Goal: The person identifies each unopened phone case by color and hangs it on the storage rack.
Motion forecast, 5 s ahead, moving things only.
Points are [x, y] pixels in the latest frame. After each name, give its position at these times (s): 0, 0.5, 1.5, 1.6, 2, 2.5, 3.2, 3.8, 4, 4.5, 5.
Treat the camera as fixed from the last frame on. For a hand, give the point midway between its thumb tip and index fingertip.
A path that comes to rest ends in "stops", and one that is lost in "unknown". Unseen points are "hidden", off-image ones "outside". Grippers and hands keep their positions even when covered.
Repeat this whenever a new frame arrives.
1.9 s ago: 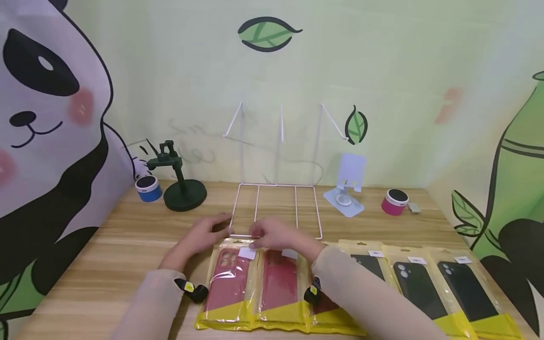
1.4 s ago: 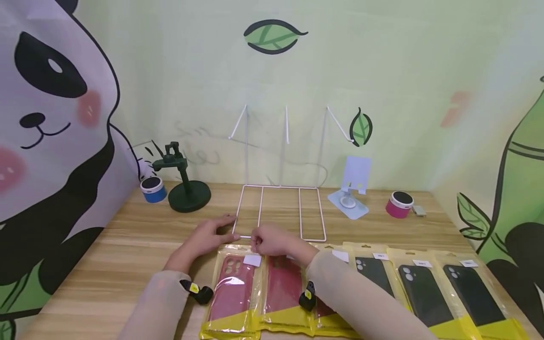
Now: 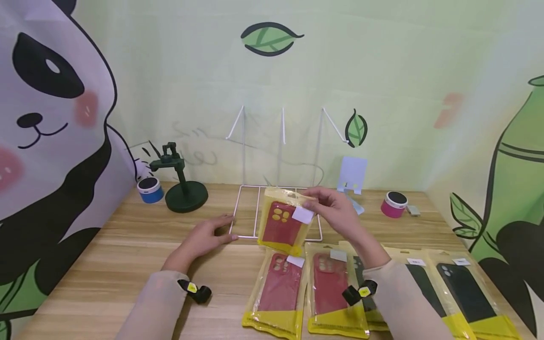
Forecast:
red phone case in yellow pouch: [284, 222] [302, 202] [270, 177] [270, 178] [266, 160] [266, 148] stops
left hand: [237, 223] [233, 222] [228, 223] stops
right hand: [298, 197] [315, 181] [277, 144] [276, 143] [274, 135] [279, 129] [287, 221] [290, 246] [292, 246] [292, 241] [292, 238]

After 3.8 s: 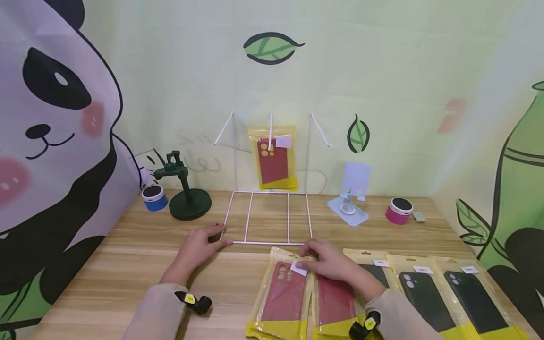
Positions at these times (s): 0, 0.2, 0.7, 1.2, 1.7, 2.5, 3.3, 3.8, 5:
red phone case in yellow pouch: [283, 296] [283, 296] [284, 292] [283, 293] [286, 287] [280, 226] [272, 183] [270, 169] [270, 167]
right hand: [293, 253] [295, 253] [296, 248] [295, 244] [296, 237] [290, 188] [279, 149] [278, 143] [326, 244]

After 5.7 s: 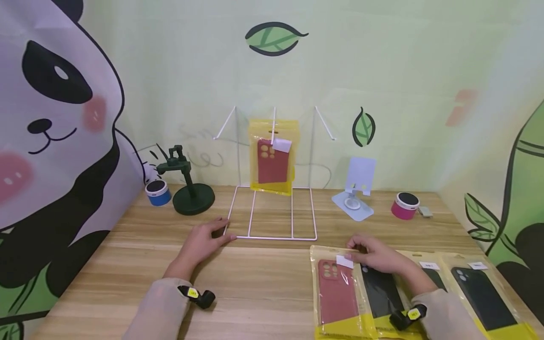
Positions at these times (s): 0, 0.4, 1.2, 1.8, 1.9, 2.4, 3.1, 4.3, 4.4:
red phone case in yellow pouch: [338, 293] [340, 291] [314, 270] [269, 180] [270, 181] [271, 172] stops
black phone case in yellow pouch: [383, 293] [383, 293] [383, 293] [383, 293] [383, 293] [383, 293] [383, 293] [383, 293] [396, 291]
right hand: [338, 248] [338, 243] [320, 221] [287, 150] [286, 150] [287, 149] [290, 155] [370, 248] [371, 248]

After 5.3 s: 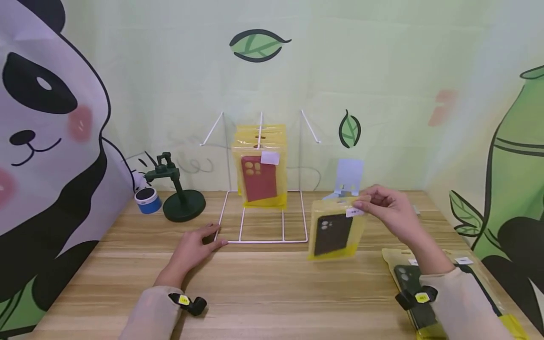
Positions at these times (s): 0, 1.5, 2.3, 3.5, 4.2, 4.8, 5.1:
black phone case in yellow pouch: [334, 230] [315, 172] [307, 158] stops
black phone case in yellow pouch: [416, 295] [416, 295] [416, 295] [416, 295] [403, 281] [359, 213] [328, 195]
right hand: [347, 200] [323, 142] [330, 136] [393, 255] [394, 232] [368, 187] [344, 166]

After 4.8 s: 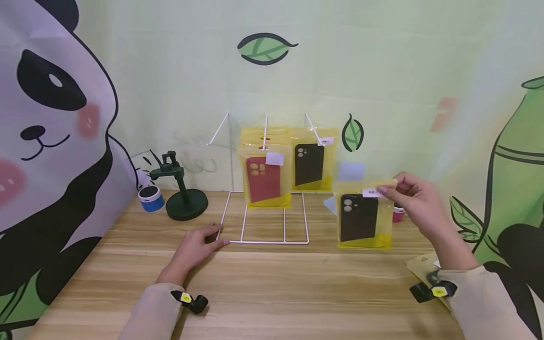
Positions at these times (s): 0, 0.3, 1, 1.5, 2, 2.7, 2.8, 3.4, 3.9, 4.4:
black phone case in yellow pouch: [362, 215] [333, 196] [318, 183] [314, 169] stops
black phone case in yellow pouch: [432, 276] [432, 276] [432, 276] [432, 276] [432, 276] [432, 276] [432, 276] [461, 298] [448, 296] [426, 271]
right hand: [371, 190] [347, 169] [330, 155] [323, 147] [327, 150] [356, 189] [366, 199] [424, 256] [418, 265] [406, 236]

